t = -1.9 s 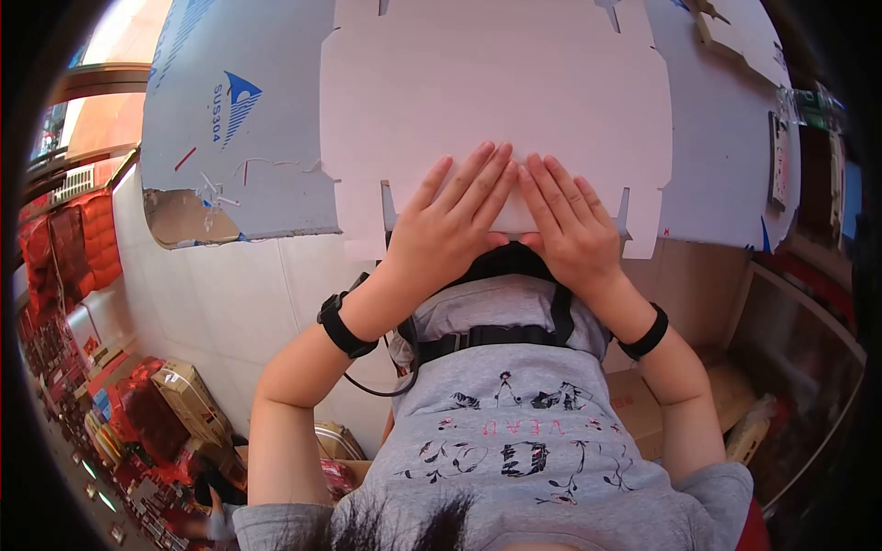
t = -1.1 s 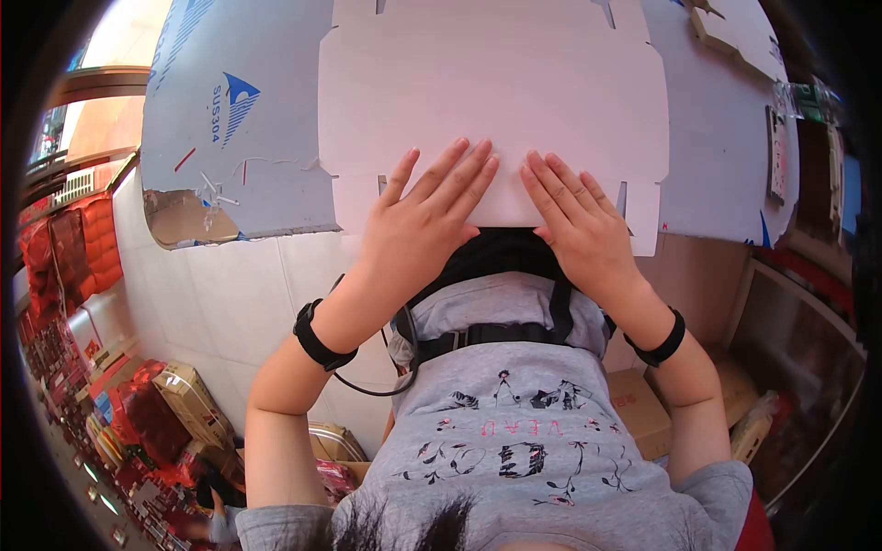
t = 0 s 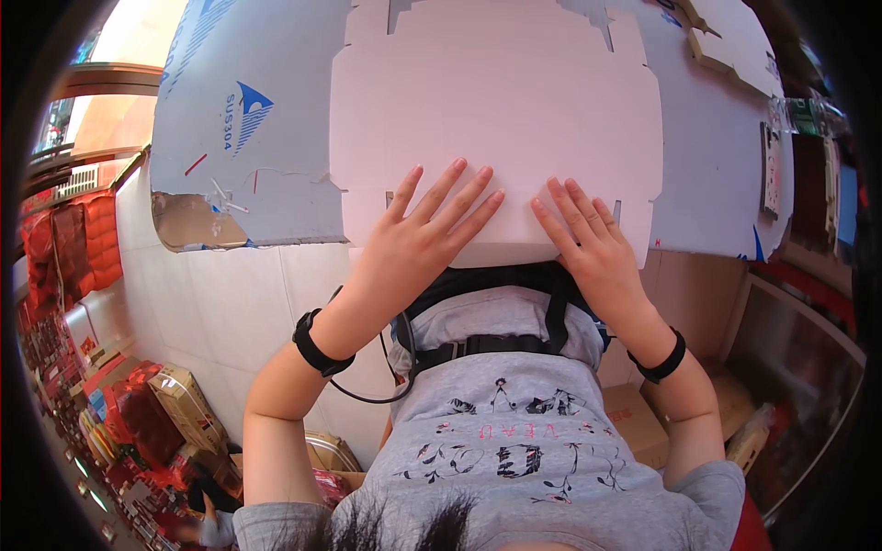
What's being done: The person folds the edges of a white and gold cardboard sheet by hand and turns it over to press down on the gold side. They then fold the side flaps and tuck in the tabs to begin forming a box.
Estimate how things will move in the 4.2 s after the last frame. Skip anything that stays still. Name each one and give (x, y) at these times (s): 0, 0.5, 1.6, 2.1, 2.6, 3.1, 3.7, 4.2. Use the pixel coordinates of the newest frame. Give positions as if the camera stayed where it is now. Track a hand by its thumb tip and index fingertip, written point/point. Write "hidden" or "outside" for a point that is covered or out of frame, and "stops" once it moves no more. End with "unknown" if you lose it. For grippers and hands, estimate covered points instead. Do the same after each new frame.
left hand: (438, 246)/(493, 187) (450, 264)/(494, 224) (498, 257)/(527, 205) (499, 277)/(534, 226) (501, 254)/(522, 223) (500, 244)/(521, 211) (501, 234)/(515, 215) (495, 230)/(484, 203)
right hand: (566, 243)/(539, 197) (571, 263)/(550, 242) (550, 216)/(570, 215) (549, 217)/(570, 196) (558, 250)/(542, 204) (558, 234)/(546, 198) (551, 228)/(542, 204) (538, 263)/(543, 197)

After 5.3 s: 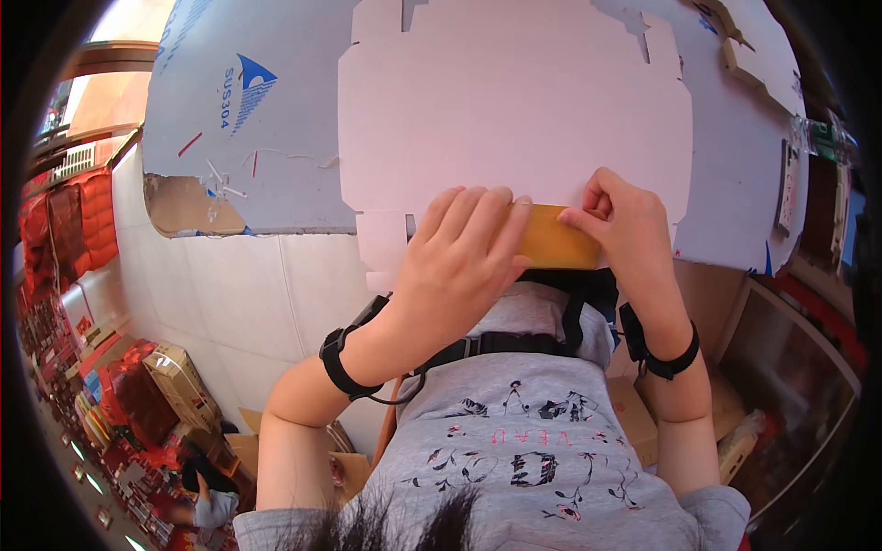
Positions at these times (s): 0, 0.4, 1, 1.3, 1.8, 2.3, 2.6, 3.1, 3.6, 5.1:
left hand: (519, 270)/(527, 198) (532, 294)/(548, 217) (531, 304)/(547, 223) (526, 296)/(547, 219) (531, 298)/(547, 219) (525, 283)/(545, 220) (522, 264)/(545, 218) (523, 257)/(545, 218) (518, 250)/(543, 220) (516, 199)/(498, 137)
right hand: (563, 215)/(594, 214) (569, 211)/(593, 211) (579, 207)/(604, 188) (613, 190)/(623, 184) (581, 198)/(619, 190) (581, 197)/(620, 190) (581, 197)/(620, 191) (570, 265)/(569, 224) (581, 238)/(568, 208) (554, 212)/(551, 134)

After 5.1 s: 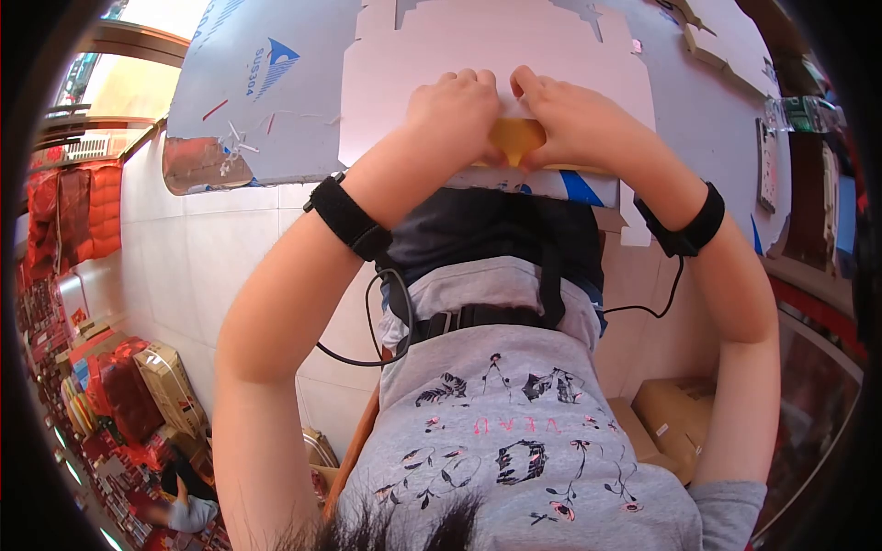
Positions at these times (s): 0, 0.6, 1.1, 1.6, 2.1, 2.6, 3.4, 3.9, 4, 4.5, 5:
white and gold cardboard box blank: (498, 76) (499, 76) (501, 78) (502, 74) (510, 90) (506, 95) (516, 69) (503, 68) (498, 69) (499, 68) (486, 67)
left hand: (494, 157)/(476, 102) (438, 164)/(429, 95) (405, 172)/(425, 102) (508, 202)/(523, 147) (522, 221)/(573, 192) (498, 290)/(543, 248) (515, 194)/(571, 159) (443, 149)/(500, 100) (428, 140)/(492, 94) (409, 191)/(420, 131) (414, 177)/(428, 137)
right hand: (529, 168)/(521, 98) (593, 167)/(580, 102) (610, 173)/(591, 106) (613, 192)/(602, 166) (592, 236)/(599, 189) (587, 222)/(595, 184) (593, 197)/(593, 171) (598, 177)/(605, 161) (598, 177)/(606, 160) (586, 204)/(567, 168) (556, 191)/(535, 167)

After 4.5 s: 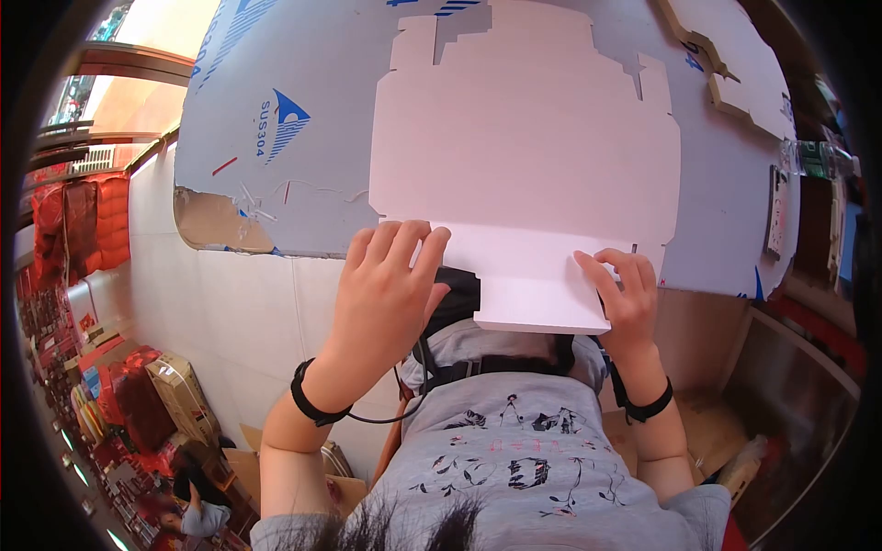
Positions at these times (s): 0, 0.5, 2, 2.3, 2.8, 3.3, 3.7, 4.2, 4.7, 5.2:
white and gold cardboard box blank: (525, 152) (512, 152) (532, 134) (545, 127) (514, 91) (507, 94) (503, 115) (507, 106) (518, 106) (522, 123)
left hand: (435, 285)/(446, 231) (439, 264)/(453, 230) (384, 212)/(349, 157) (341, 135)/(320, 78) outside (430, 212)/(485, 134) unknown
right hand: (599, 285)/(584, 256) (572, 288)/(555, 265) (672, 226)/(687, 181) (677, 200)/(672, 184) (575, 276)/(547, 290) (540, 260)/(537, 174) (531, 270)/(532, 180) (526, 278)/(535, 191) (525, 270)/(546, 187) (542, 280)/(557, 204)

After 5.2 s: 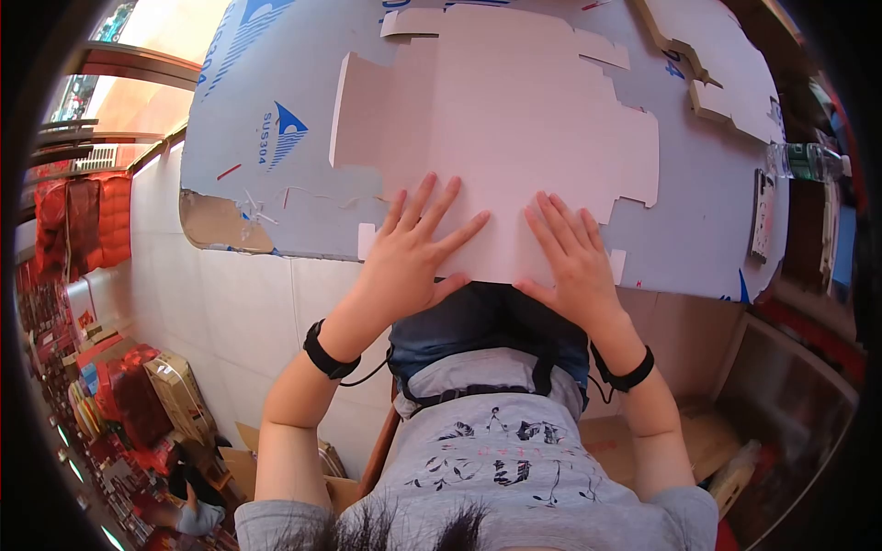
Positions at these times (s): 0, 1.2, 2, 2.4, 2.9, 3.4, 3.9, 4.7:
white and gold cardboard box blank: (499, 135) (495, 167) (495, 172) (492, 168) (492, 174) stops
left hand: (464, 278)/(490, 216) (480, 292)/(492, 228) (488, 291)/(501, 227) (491, 287)/(502, 220) (489, 282)/(501, 228) (491, 279)/(501, 223) (491, 273)/(500, 229) (457, 280)/(470, 243)
right hand: (519, 281)/(531, 210) (519, 293)/(538, 236) (516, 283)/(523, 235) (516, 279)/(522, 229) (516, 277)/(522, 232) (515, 273)/(520, 229) (516, 274)/(521, 233) (548, 280)/(551, 248)

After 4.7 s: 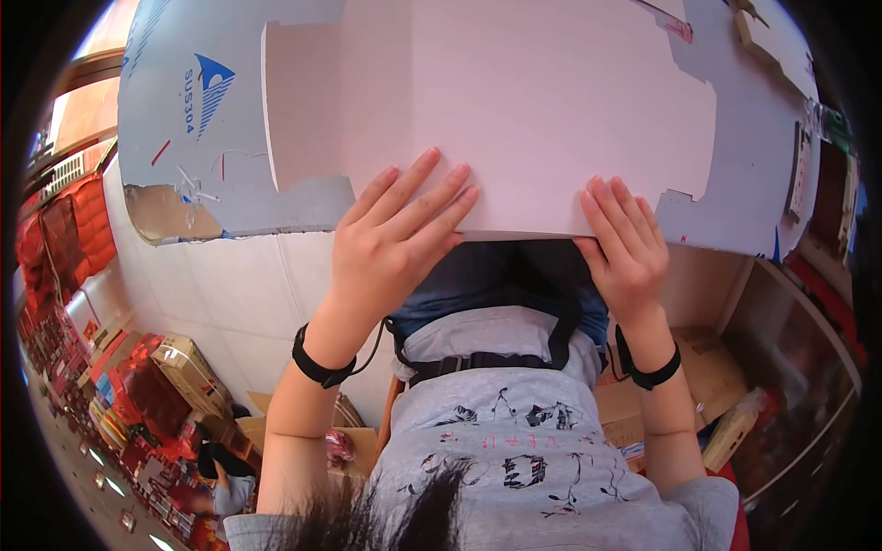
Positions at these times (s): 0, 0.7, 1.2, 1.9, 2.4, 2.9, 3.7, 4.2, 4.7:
white and gold cardboard box blank: (496, 99) (499, 91) (494, 93) (497, 87) (498, 85) (496, 95) (496, 98) (496, 97) (501, 82)
left hand: (457, 242)/(473, 192) (478, 233)/(513, 192) (487, 238)/(523, 177) (504, 240)/(523, 154) (507, 237)/(518, 160) (499, 221)/(516, 162) (444, 229)/(465, 163) (429, 229)/(449, 169) (447, 250)/(476, 215)
right hand: (577, 234)/(582, 192) (537, 239)/(538, 190) (537, 235)/(536, 179) (527, 237)/(534, 161) (521, 234)/(531, 161) (520, 225)/(530, 165) (574, 228)/(579, 174) (582, 232)/(589, 176) (567, 245)/(552, 215)

